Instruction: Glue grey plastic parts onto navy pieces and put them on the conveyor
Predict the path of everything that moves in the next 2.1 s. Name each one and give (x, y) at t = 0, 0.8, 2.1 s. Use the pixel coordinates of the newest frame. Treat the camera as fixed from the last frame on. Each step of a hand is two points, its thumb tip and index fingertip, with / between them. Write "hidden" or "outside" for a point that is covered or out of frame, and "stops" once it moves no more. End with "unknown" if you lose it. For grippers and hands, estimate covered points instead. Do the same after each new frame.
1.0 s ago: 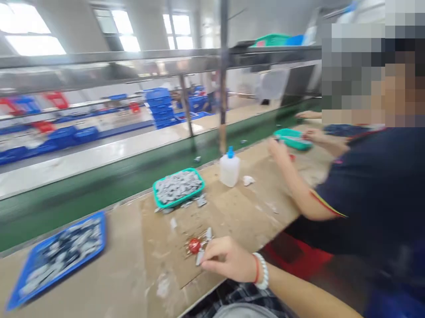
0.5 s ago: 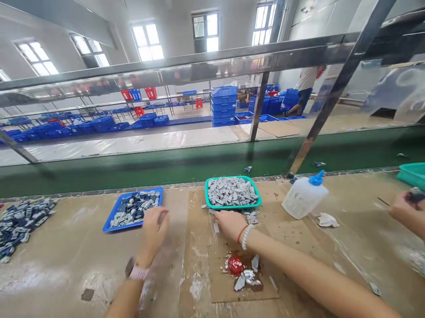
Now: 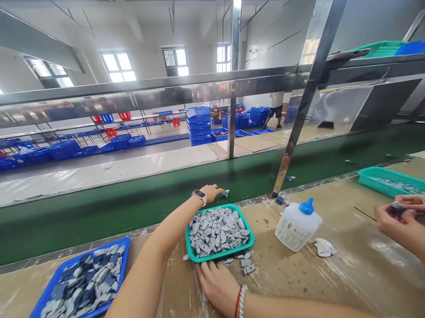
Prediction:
navy plastic piece: (225, 193) (145, 255) outside
left hand: (223, 186)/(220, 183) (150, 263)/(151, 248) outside
right hand: (206, 276)/(200, 275) (207, 290)/(207, 283) outside

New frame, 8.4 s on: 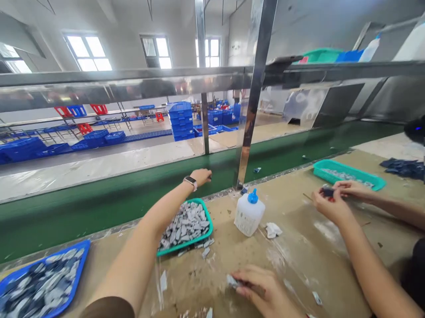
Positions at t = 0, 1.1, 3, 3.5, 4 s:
small grey plastic part: (232, 281) outside hidden hidden hidden
left hand: (213, 180)/(212, 176) outside unknown
right hand: (237, 290)/(232, 287) outside (202, 272)/(204, 272) outside/(50, 309) (182, 273)/(182, 273)

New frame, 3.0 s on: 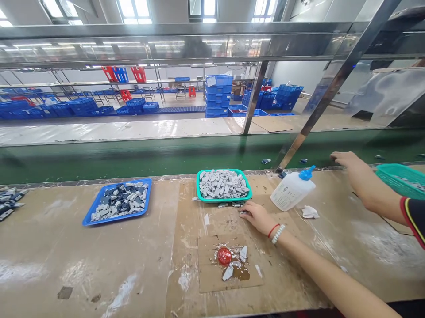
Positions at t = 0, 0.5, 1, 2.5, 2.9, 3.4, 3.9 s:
navy plastic piece: (266, 161) (266, 161) (266, 161) (242, 154) (211, 174) (171, 278) (233, 269)
small grey plastic part: hidden hidden hidden (286, 229) (253, 259) (244, 270) (243, 263)
right hand: (243, 214)/(241, 216) (134, 207)/(139, 203) (224, 212)/(223, 212) (292, 234)/(288, 228) (263, 265)/(251, 262) (254, 278)/(246, 277) (254, 271)/(248, 266)

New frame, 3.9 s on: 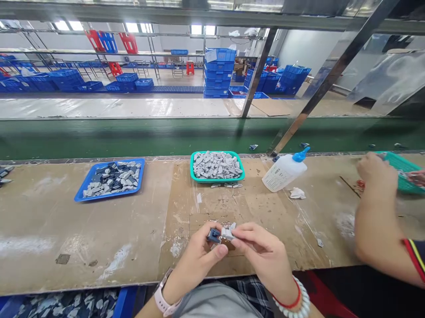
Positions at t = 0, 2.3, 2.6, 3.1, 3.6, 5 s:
navy plastic piece: (253, 147) (235, 130) (205, 162) (169, 252) (198, 244) hidden
small grey plastic part: hidden (252, 199) (245, 217) (225, 240) (236, 242) hidden
left hand: (229, 245)/(227, 234) (233, 135)/(230, 133) (189, 176)/(188, 171) (168, 250)/(173, 246) (206, 245)/(208, 244) unknown
right hand: (236, 240)/(231, 236) (254, 197)/(250, 198) (253, 216)/(244, 214) (232, 253)/(224, 254) (245, 246)/(238, 244) (235, 190)/(237, 190)

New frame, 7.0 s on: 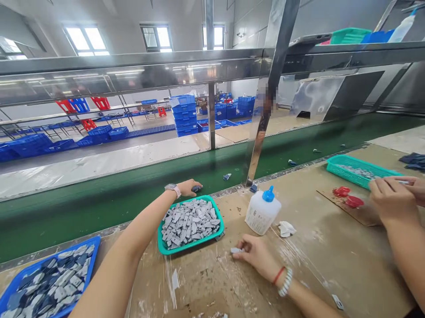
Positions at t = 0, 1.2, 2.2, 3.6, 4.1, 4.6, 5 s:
navy plastic piece: (197, 188) outside outside hidden hidden hidden hidden
navy plastic piece: (227, 177) (227, 177) (227, 177) (227, 177) (227, 177) (175, 199) (161, 200)
small grey plastic part: (236, 251) outside outside hidden hidden hidden hidden
small grey plastic part: hidden hidden hidden hidden (246, 278) (252, 300) outside
left hand: (198, 192)/(199, 187) outside outside unknown
right hand: (235, 251)/(238, 252) outside outside (219, 240)/(222, 244) (245, 282)/(235, 275) (249, 315)/(241, 294) outside

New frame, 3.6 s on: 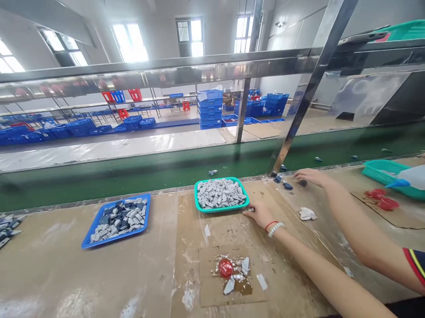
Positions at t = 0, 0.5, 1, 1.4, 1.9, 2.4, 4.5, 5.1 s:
white glue bottle with blue nozzle: (413, 178) (413, 178) (413, 178) (413, 178) (413, 178) (413, 178) (303, 233) outside
navy plastic piece: (212, 172) (212, 172) (207, 173) (197, 171) (159, 208) (144, 251) hidden (194, 304)
small grey plastic part: hidden (267, 227) (271, 242) (251, 257) (237, 265) (233, 265) hidden hidden
right hand: (244, 205)/(245, 210) (266, 229)/(258, 225) (267, 248)/(261, 238) (257, 268)/(249, 249) (242, 276)/(237, 271) (241, 280)/(234, 273) (294, 228)/(296, 205) outside

